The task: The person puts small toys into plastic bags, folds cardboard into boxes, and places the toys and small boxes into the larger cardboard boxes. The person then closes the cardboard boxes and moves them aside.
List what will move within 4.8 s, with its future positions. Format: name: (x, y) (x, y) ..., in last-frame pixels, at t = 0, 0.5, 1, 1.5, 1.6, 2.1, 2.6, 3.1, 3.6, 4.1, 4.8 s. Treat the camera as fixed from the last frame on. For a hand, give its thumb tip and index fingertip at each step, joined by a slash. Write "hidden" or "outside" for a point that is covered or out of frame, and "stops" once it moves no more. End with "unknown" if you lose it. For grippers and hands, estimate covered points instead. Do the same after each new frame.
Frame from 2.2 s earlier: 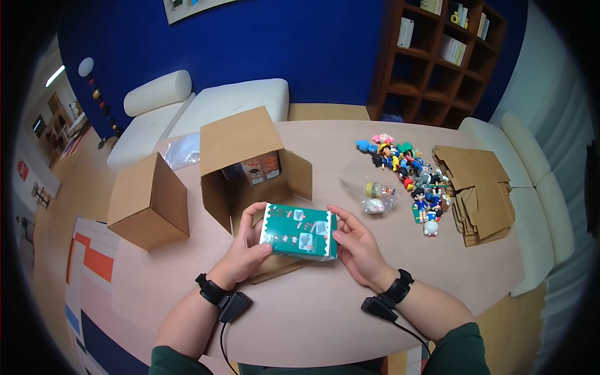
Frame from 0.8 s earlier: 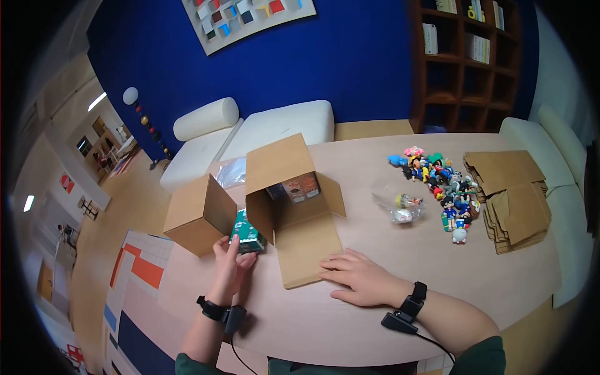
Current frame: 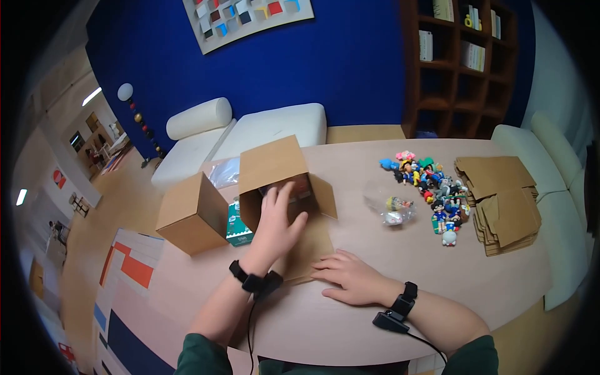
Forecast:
orange and gray toy box: (298, 188) (304, 218) (309, 238) (313, 242) (317, 242) (330, 239) (330, 237) (318, 230) (326, 242) (316, 232) (314, 230)
left hand: (302, 217)/(295, 190) (304, 222)/(288, 195) (304, 233)/(300, 229) (305, 236)/(301, 217) (308, 237)/(303, 217) (317, 239)/(308, 217) (316, 238)/(317, 218) (301, 227)/(311, 218) (318, 251)/(317, 227) (301, 231)/(310, 222) (296, 225)/(312, 220)
right hand: (326, 293)/(316, 275) (327, 289)/(319, 276) (335, 260)/(336, 243) (332, 260)/(331, 228) (333, 258)/(334, 226) (341, 254)/(347, 220) (343, 252)/(348, 217) (362, 241)/(357, 223) (346, 256)/(340, 244) (415, 199)/(408, 198) (397, 197)/(397, 189)

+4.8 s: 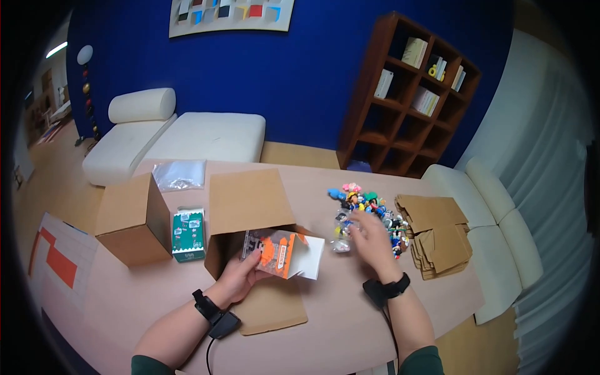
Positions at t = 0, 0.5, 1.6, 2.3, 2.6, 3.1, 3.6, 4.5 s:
orange and gray toy box: (272, 253) (270, 258) (282, 254) (289, 263) (301, 298) (187, 234) (187, 226) (187, 226)
blue toy box: (254, 226) (254, 226) (254, 226) (254, 226) (254, 226) (254, 226) (254, 226) (269, 237)
bagged teal toy: hidden hidden (341, 246) (332, 234) (329, 240) (323, 249) stops
left hand: (257, 249)/(269, 243) (251, 252)/(250, 234) (273, 274)/(257, 252) (279, 276)/(263, 246) (279, 304)/(259, 286) (184, 266)/(186, 244) (248, 303)/(258, 296) (267, 257)/(261, 231)
right hand: (353, 228)/(352, 221) (297, 274)/(287, 263) (348, 239)/(340, 237) (336, 252)/(332, 243) (326, 262)/(315, 252) (320, 268)/(304, 266) (316, 273)/(301, 269) (311, 275)/(297, 271)

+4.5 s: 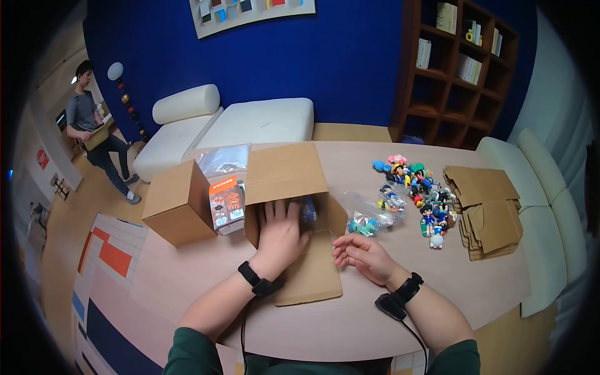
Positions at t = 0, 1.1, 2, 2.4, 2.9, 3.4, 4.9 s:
blue toy box: (306, 210) (322, 241) (318, 240) (318, 237) (319, 239) (313, 238) (316, 244)
left hand: (306, 231)/(298, 204) (308, 235)/(319, 234) (306, 238)/(313, 230) (304, 237)/(310, 225) (303, 237)/(312, 229) (293, 231)/(309, 226) (309, 242)/(316, 231)
right hand: (347, 249)/(334, 244) (348, 247)/(354, 220) (345, 255)/(353, 223) (348, 254)/(349, 224) (348, 254)/(353, 227) (342, 249)/(344, 234) (370, 227)/(364, 222)

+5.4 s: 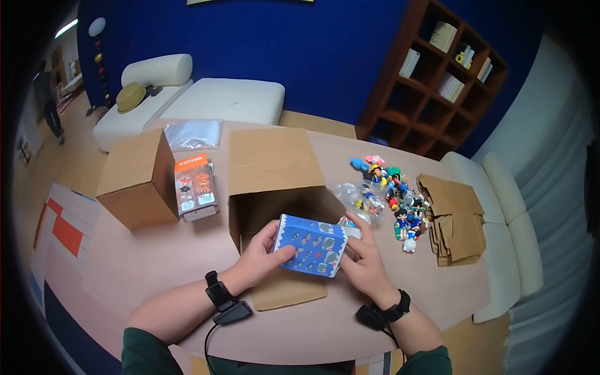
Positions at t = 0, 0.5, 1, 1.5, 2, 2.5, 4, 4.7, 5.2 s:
blue toy box: (311, 247) (317, 259) (301, 246) (281, 237) (307, 254) (191, 116) (191, 176) (191, 161) (184, 169)
bagged mint green toy: hidden hidden (384, 198) (353, 211) stops
left hand: (295, 247)/(294, 227) (313, 277)/(311, 240) (294, 250)/(298, 234) (260, 225)/(290, 235) (287, 254)/(299, 232) (177, 141)/(199, 138) (193, 190)/(174, 174) (200, 202)/(215, 164) (281, 182)/(292, 182)
right hand: (334, 256)/(331, 240) (328, 269)/(324, 244) (398, 208)/(400, 202) (369, 227)/(369, 218) (323, 294)/(307, 277) (325, 305)/(314, 283) (324, 290)/(316, 278) (324, 289)/(316, 278) (327, 285)/(317, 273)

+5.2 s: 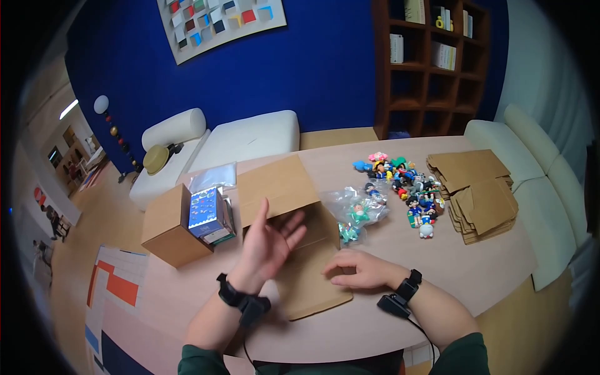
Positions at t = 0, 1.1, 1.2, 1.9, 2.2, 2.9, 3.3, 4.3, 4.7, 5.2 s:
brown cardboard box with flaps: (282, 215) (303, 193) (295, 200) (286, 208) (307, 211) (326, 219) (301, 227) (308, 206) (291, 152) (304, 144)
left hand: (266, 203)/(282, 200) (272, 209)/(289, 206) (273, 207)/(291, 205) (275, 206)/(294, 204) (282, 212)/(299, 211) (279, 210)/(295, 207) (260, 205)/(278, 200) (223, 188)/(256, 172) (234, 192)/(240, 170) (256, 201)/(258, 171)
right hand: (335, 283)/(326, 274) (318, 265)/(308, 244) (317, 242)/(310, 218) (296, 304)/(305, 263) (338, 247)/(343, 236) (329, 227)/(355, 164) (320, 315)/(312, 243) (359, 202)/(343, 188) (386, 188)/(404, 157) (349, 191)/(345, 183)

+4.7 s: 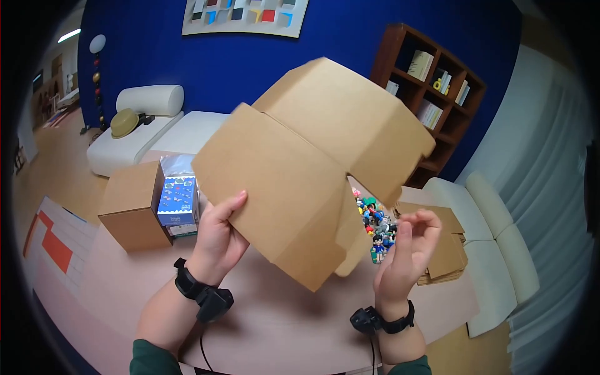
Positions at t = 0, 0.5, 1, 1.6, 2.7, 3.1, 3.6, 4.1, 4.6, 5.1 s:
green toy box: (185, 233) (185, 233) (185, 233) (185, 233) (185, 233) (185, 233) (186, 232) (187, 226) (208, 205) (212, 204)
orange and gray toy box: (184, 227) (184, 227) (184, 227) (184, 227) (184, 227) (184, 227) (185, 225) (187, 219) (208, 194) (214, 194)
blue toy box: (178, 200) (178, 200) (178, 200) (178, 200) (178, 200) (178, 200) (179, 200) (182, 195) (210, 178) (216, 178)
brown cardboard box with flaps: (311, 171) (334, 169) (457, 194) (436, 228) (425, 227) (433, 231) stops
left hand: (241, 193)/(245, 171) (267, 210)/(268, 178) (259, 217)/(274, 215) (259, 219)/(274, 217) (270, 223)/(279, 218) (205, 236)/(196, 211) (206, 257)/(193, 238) (207, 250)/(196, 232) (221, 236)/(217, 224) (138, 195)/(134, 172)
right hand: (393, 227)/(411, 204) (355, 221)/(348, 213) (458, 211)/(453, 210) (445, 242)/(442, 240) (431, 237)/(437, 233) (278, 290)/(268, 284) (286, 279)/(270, 275) (283, 283)/(268, 279) (281, 287)/(265, 280) (278, 290)/(264, 282)

